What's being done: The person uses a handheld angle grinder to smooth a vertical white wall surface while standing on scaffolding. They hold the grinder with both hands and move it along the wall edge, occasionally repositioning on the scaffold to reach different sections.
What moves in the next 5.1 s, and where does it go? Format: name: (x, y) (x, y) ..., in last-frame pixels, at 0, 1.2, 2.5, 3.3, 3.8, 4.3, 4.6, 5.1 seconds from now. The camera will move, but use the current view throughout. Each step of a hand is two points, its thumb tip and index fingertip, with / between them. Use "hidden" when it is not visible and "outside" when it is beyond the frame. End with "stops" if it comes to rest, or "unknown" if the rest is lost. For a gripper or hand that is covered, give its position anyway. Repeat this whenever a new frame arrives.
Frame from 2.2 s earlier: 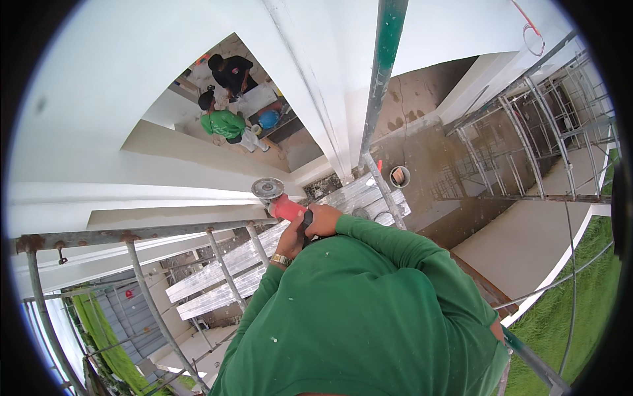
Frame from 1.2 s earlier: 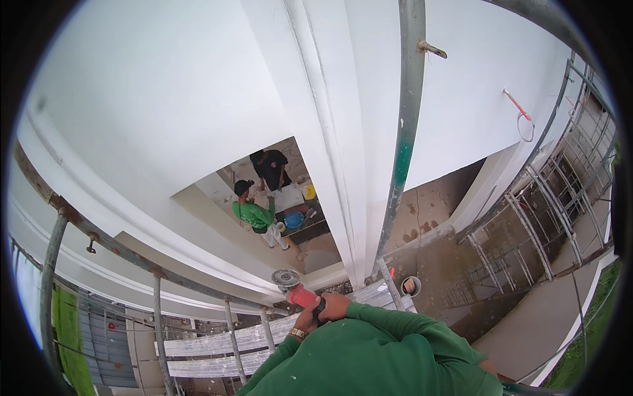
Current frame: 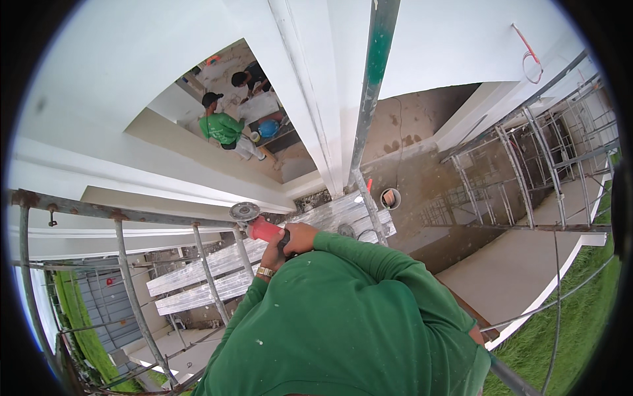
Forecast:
red angle grinder: (262, 230) (272, 208) (277, 222) hidden hidden (277, 223) (273, 223) (268, 249)
left hand: (281, 231)/(289, 229) (289, 210)/(296, 210) (266, 211)/(270, 211) (265, 185)/(270, 184) (264, 196)/(270, 195) (266, 212)/(267, 214) (265, 217)/(275, 217) (264, 245)/(278, 246)
right hand: (288, 253)/(289, 237) (301, 221)/(303, 207) (357, 99)/(370, 97) (357, 104)/(373, 97) (354, 97)/(369, 93) (356, 98)/(370, 94) (357, 96)/(375, 91) (355, 95)/(375, 88)

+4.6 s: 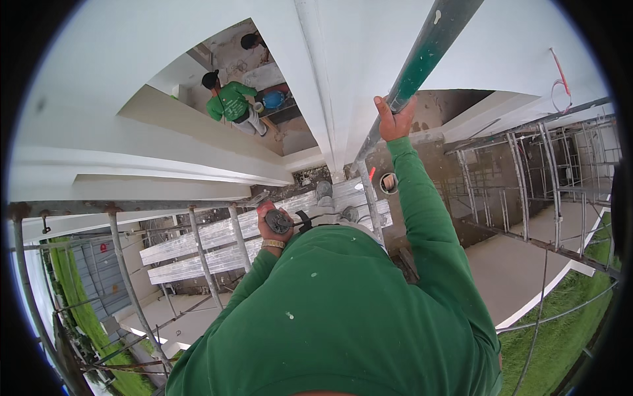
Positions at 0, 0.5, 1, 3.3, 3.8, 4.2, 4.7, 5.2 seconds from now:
red angle grinder: (272, 215) (265, 242) (254, 241) (298, 172) (302, 174) (300, 183) (297, 187) (283, 189)
left hand: (264, 208)/(274, 208) (261, 237)/(276, 239) (261, 245)/(269, 247) (308, 181)/(307, 171) (308, 182)/(309, 178) (307, 194)/(307, 187) (303, 197)/(304, 194) (291, 196)/(291, 192)
right hand: (376, 98)/(396, 93) (374, 96)/(397, 90) (394, 95)/(407, 87) (376, 111)/(384, 107) unknown

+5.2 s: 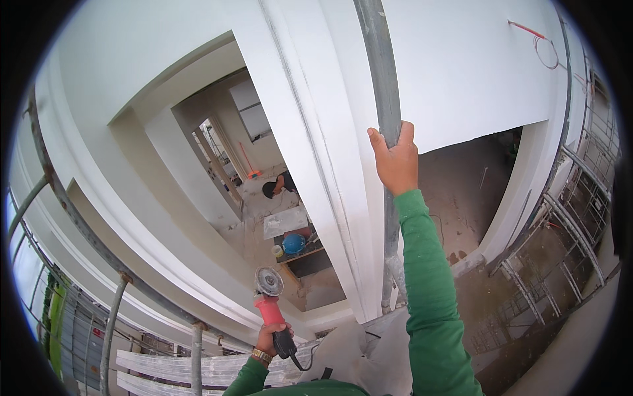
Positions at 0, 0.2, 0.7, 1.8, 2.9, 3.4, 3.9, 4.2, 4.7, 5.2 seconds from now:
red angle grinder: (272, 314) (265, 317) (265, 323) (273, 328) (294, 283) (321, 289) (342, 299) (336, 283) (343, 238) (366, 236)
left hand: (282, 326)/(284, 322) (275, 328)/(279, 325) (275, 334)/(280, 332) (281, 339)/(284, 334) (313, 290)/(309, 285) (340, 298)/(337, 296) (347, 305)/(347, 303) (339, 305)/(336, 293) (215, 350)/(192, 345) (216, 345)/(195, 341)
right hand: (373, 131)/(392, 132) (372, 131)/(391, 132) (370, 130)/(389, 132) (377, 126)/(404, 108) (318, 318)/(330, 314) (332, 323)/(346, 311) (340, 327)/(350, 313) (336, 311)/(343, 297) (343, 269)/(350, 253) (363, 268)/(369, 251)

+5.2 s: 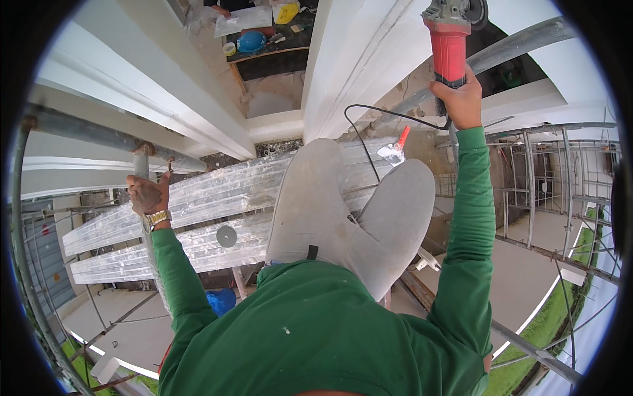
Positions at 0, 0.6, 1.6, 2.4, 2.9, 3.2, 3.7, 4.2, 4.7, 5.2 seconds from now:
red angle grinder: (450, 51) (396, 96) (344, 114) (341, 112) (341, 111) (341, 110) (342, 109) (343, 107) (344, 103) (345, 101)
left hand: (166, 174)/(138, 180) (165, 175)/(134, 180) (345, 113)/(341, 119) (343, 109)/(341, 113) (343, 109)/(341, 114) (343, 109)/(341, 113) (344, 107)/(342, 111) (345, 105)/(343, 109) (346, 101)/(345, 104) (348, 99)/(346, 102)
right hand: (433, 82)/(441, 67) (388, 125)/(396, 107) (338, 138)/(344, 129) (337, 134)/(342, 127) (336, 134)/(342, 126) (337, 133)/(341, 126) (338, 131)/(343, 123) (338, 129)/(344, 121) stops

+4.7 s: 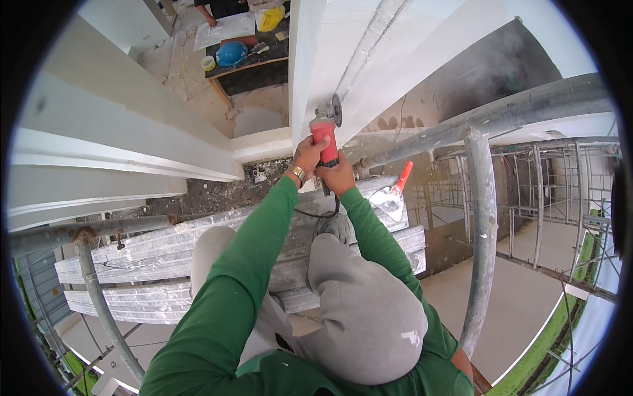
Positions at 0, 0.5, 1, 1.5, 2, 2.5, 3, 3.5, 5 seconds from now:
red angle grinder: (325, 137) (326, 134) (326, 132) (327, 131) (329, 129) (329, 127) (330, 125) (331, 123) (336, 110)
left hand: (327, 135)/(327, 137) (329, 133)/(328, 135) (329, 132)/(328, 134) (331, 130)/(330, 131) (332, 128)/(331, 129) (332, 126)/(331, 127) (333, 124)/(333, 124) (335, 122)/(334, 120) (341, 112)/(338, 106)
right hand: (317, 170)/(327, 156) (316, 169)/(327, 155) (316, 168)/(328, 153) (317, 166)/(329, 151) (318, 165)/(330, 149) (318, 164)/(331, 148) (319, 162)/(332, 146) (319, 160)/(332, 143) (319, 151)/(334, 131)

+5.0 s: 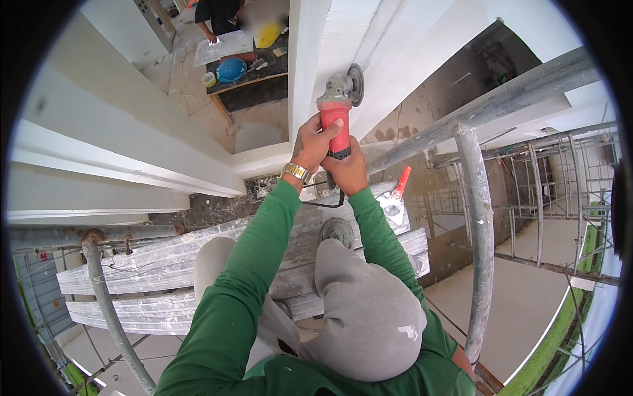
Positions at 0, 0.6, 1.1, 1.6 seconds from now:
red angle grinder: (336, 119) (339, 113) (342, 106) (343, 99)
left hand: (340, 120)/(338, 116) (343, 114)/(340, 109) (347, 109)/(343, 102) (349, 100)/(346, 92)
right hand: (322, 158)/(335, 139) (324, 152)/(337, 134) (326, 147)/(340, 128) (327, 140)/(341, 120)

